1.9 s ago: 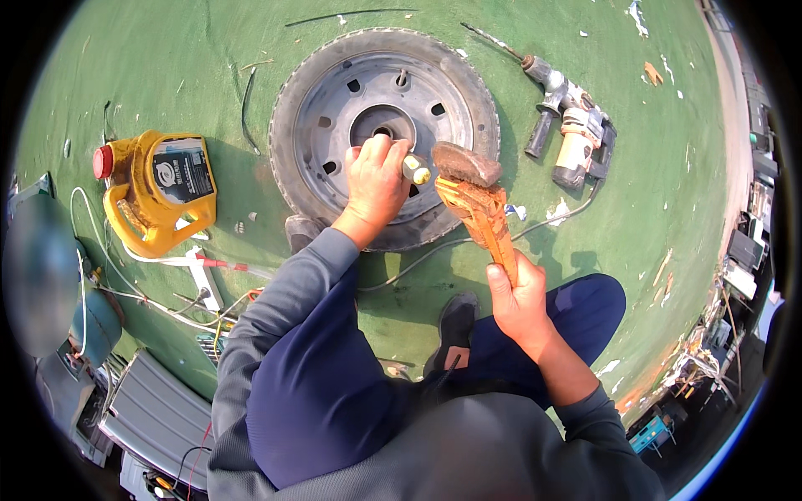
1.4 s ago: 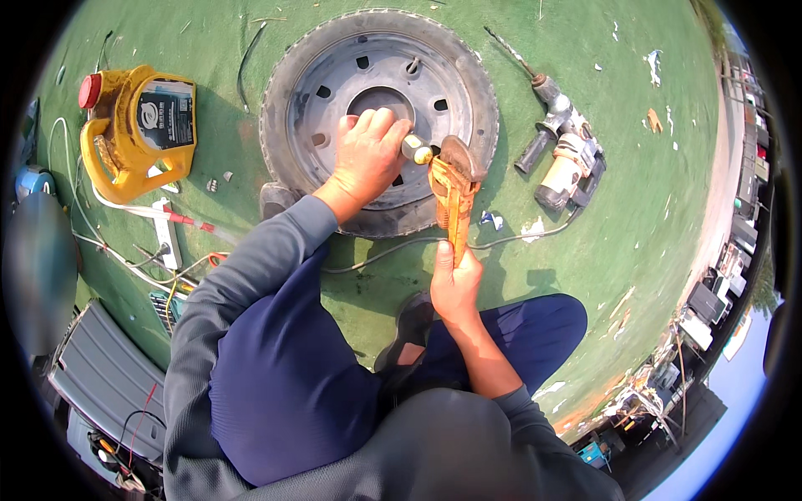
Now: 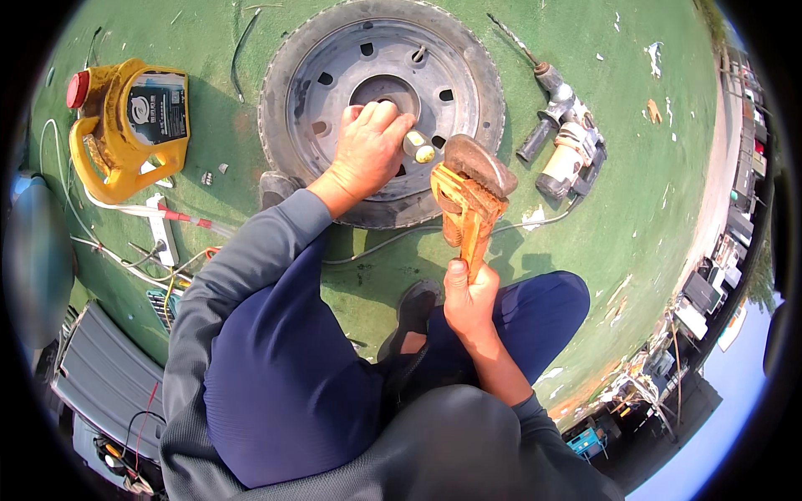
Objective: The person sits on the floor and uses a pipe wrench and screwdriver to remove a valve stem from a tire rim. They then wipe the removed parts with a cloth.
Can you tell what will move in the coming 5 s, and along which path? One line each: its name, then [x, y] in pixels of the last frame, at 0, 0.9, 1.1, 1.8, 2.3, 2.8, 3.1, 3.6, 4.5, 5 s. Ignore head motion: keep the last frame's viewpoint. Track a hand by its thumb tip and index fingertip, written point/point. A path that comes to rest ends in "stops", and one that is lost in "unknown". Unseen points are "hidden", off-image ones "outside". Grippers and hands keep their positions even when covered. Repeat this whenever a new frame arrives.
orange pipe wrench: [474, 232] [522, 200] [483, 129] outside outside [420, 8] hidden outside [549, 189] [565, 220]
yellow and grey screwdriver: [414, 143] [301, 47] [318, 45] [313, 48] [340, 51] [316, 63] [305, 67] [327, 61] [387, 219] [470, 205]
wheel with tire and grey rim: [382, 110] [382, 110] [382, 110] [382, 110] [382, 110] [382, 110] [382, 110] [382, 110] [382, 110] [366, 97]
left hand: [401, 137]/[413, 120] [386, 88]/[377, 83] [389, 88]/[380, 77] [367, 91]/[362, 83] [415, 77]/[411, 48] [393, 79]/[387, 53] [386, 82]/[379, 60] [400, 81]/[388, 53] [397, 230]/[408, 221] [440, 218]/[442, 207]
right hand: [454, 259]/[454, 280] [494, 228]/[493, 254] [475, 158]/[484, 175] outside/[418, 21] outside/[505, 36] [419, 10]/[472, 41] outside [529, 52]/[540, 96] [545, 163]/[537, 182] [577, 185]/[562, 199]

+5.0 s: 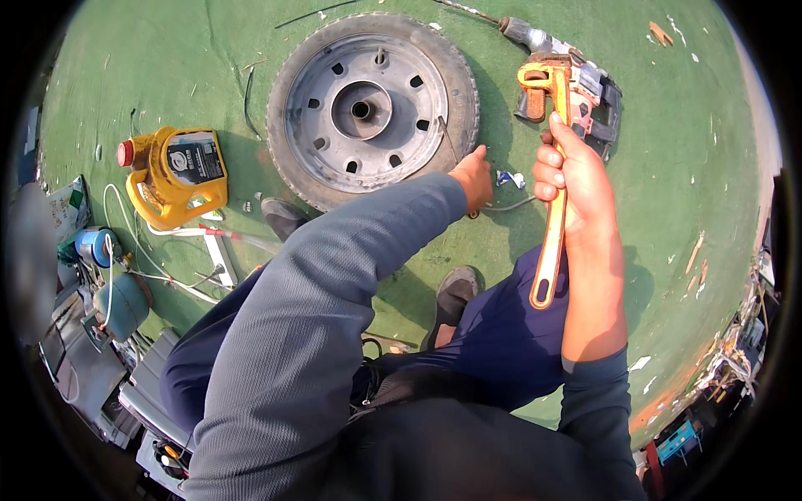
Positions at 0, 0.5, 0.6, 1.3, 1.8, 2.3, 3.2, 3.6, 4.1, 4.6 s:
orange pipe wrench: [560, 157] [585, 159] [583, 154] [532, 136] [523, 136] [517, 147] [515, 150] [512, 150] [523, 149] [591, 185]
yellow and grey screwdriver: [461, 173] [373, 133] [291, 85] [104, 55] [92, 47] [84, 43] [126, 207] [153, 248] [148, 178] [452, 147]
wheel with tire and grey rim: [370, 111] [332, 87] [274, 78] [208, 68] [200, 63] [201, 71] [206, 109] [212, 114] [226, 90] [367, 75]
left hand: [461, 202]/[462, 192] [359, 143]/[377, 139] [296, 101]/[321, 93] [125, 41]/[140, 28] [114, 21]/[124, 10] [101, 44]/[106, 36] [127, 162]/[124, 167] [153, 191]/[146, 203] [174, 111]/[166, 105] [426, 163]/[433, 150]
right hand: [556, 113]/[549, 136] [587, 107]/[580, 129] [587, 103]/[580, 125] [522, 94]/[516, 121] [515, 97]/[509, 125] [515, 112]/[504, 139] [511, 114]/[501, 140] [507, 114]/[500, 141] [518, 105]/[509, 132] [599, 136]/[581, 159]

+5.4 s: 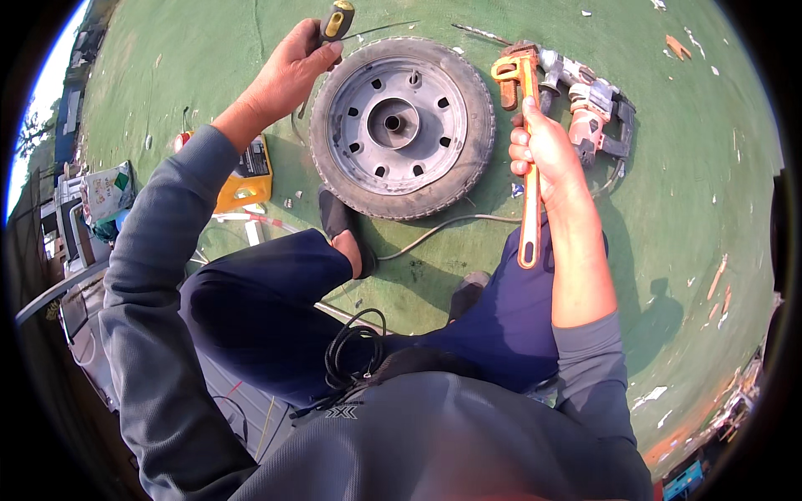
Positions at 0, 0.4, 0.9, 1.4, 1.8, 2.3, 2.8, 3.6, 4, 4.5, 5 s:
orange pipe wrench: [531, 138] [497, 134] [528, 148] [523, 146] [527, 147] [503, 131] [493, 137] [468, 66] [452, 96] [504, 96] [519, 129]
yellow and grey screwdriver: [331, 30] [279, 66] [373, 83] [400, 94] [399, 95] [403, 93] [400, 95] [409, 98] [405, 109] [382, 82] [427, 163]
left hand: [340, 49]/[334, 42] [361, 129]/[357, 97] [388, 94]/[383, 81] [404, 109]/[409, 97] [412, 107]/[408, 92] [406, 111]/[407, 98] [404, 108]/[405, 96] [414, 108]/[408, 97] [411, 120]/[409, 108] [395, 92]/[394, 84] [428, 172]/[433, 151]
right hand: [525, 98]/[514, 122] [483, 106]/[480, 117] [514, 122]/[510, 132] [511, 124]/[506, 137] [516, 129]/[513, 143] [495, 132]/[493, 155] [484, 135]/[480, 156] [459, 76]/[466, 100] [446, 111]/[465, 123] [495, 113]/[496, 141] [509, 147]/[507, 174]

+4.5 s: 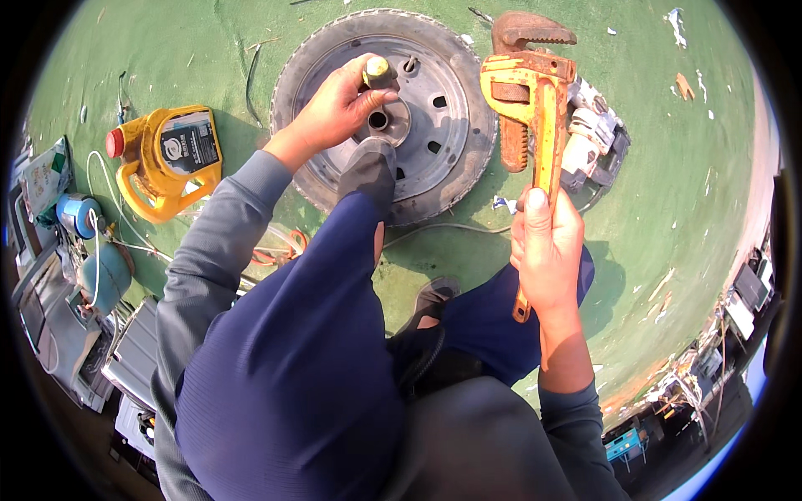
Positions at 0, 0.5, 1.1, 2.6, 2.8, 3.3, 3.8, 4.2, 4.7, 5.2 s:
orange pipe wrench: [545, 163] [543, 192] [538, 201] [469, 212] [522, 280] [462, 201] [459, 213] [510, 223] [516, 219] [538, 196]
yellow and grey screwdriver: [376, 76] [419, 185] [420, 151] [411, 152] [413, 152] [409, 146] [406, 150] [409, 152] [405, 133] [313, 83]
left hand: [393, 93]/[391, 80] [418, 194]/[430, 175] [425, 162]/[428, 145] [408, 153]/[415, 139] [411, 156]/[417, 140] [410, 153]/[417, 139] [408, 146]/[410, 131] [406, 146]/[412, 134] [403, 132]/[403, 117] [340, 84]/[321, 64]
right hand: [533, 188]/[520, 207] [531, 216]/[517, 234] [526, 226]/[510, 241] [455, 232]/[455, 241] [467, 255]/[473, 268] [457, 230]/[459, 242] [449, 240]/[452, 247] [477, 240]/[478, 252] [482, 237]/[484, 254] [494, 213]/[502, 231]

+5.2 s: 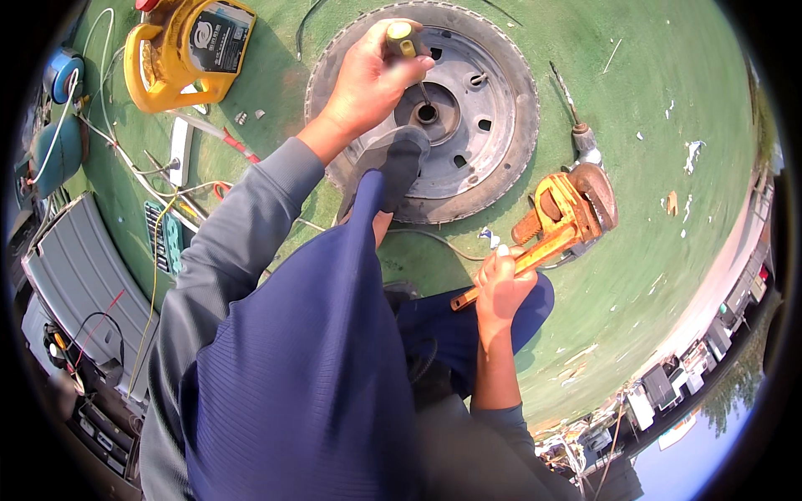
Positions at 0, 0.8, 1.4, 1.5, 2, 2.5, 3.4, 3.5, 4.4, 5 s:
orange pipe wrench: [545, 247] [523, 114] [509, 6] outside outside outside outside outside hidden [486, 34]
yellow and grey screwdriver: [403, 48] [429, 75] [426, 82] [426, 84] [422, 81] [424, 81] [421, 77] [422, 76] [419, 75] [435, 72]
left hand: [430, 64]/[421, 34] [437, 94]/[435, 84] [435, 101]/[434, 85] [435, 103]/[432, 86] [433, 100]/[432, 85] [436, 98]/[435, 84] [428, 97]/[426, 81] [433, 95]/[431, 79] [428, 91]/[425, 76] [438, 92]/[437, 79]
right hand: [500, 245]/[501, 264] [512, 143]/[512, 151] [497, 35]/[518, 48] [496, 38]/[521, 52] outside/[505, 3] outside/[515, 5] outside outside/[505, 22] outside [481, 79]/[508, 104]

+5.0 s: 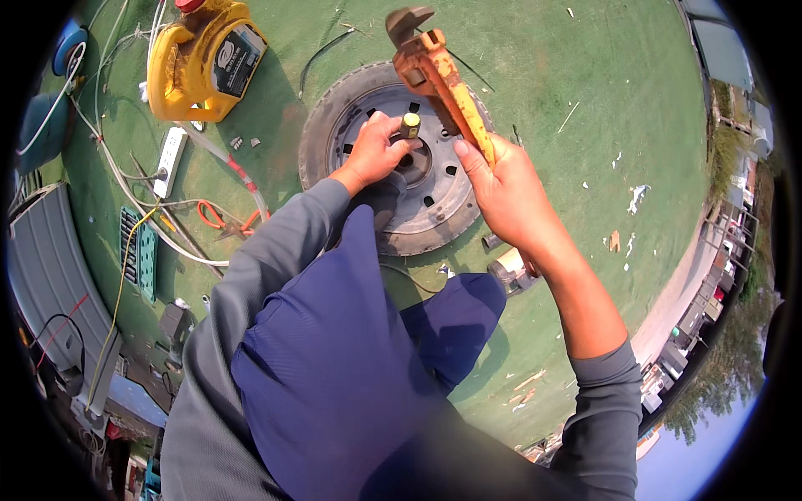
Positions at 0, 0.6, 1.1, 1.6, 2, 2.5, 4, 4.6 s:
orange pipe wrench: [466, 115] [538, 229] [521, 262] [513, 282] [476, 278] [462, 273] [476, 305] [456, 249]
yellow and grey screwdriver: [410, 128] [380, 136] [401, 148] [423, 170] [413, 191] [416, 191] [421, 189] [413, 189]
left hand: [411, 146]/[410, 134] [389, 150]/[391, 134] [396, 161]/[411, 148] [413, 177]/[426, 166] [414, 198]/[421, 181] [419, 193]/[421, 182] [417, 190]/[422, 177] [414, 181]/[420, 168]
right hand: [459, 152]/[475, 168] [527, 233]/[518, 251] [510, 271]/[499, 284] [505, 287]/[487, 296] [460, 291]/[452, 295] [442, 289]/[437, 289] [439, 280]/[436, 281] [434, 265]/[431, 279]

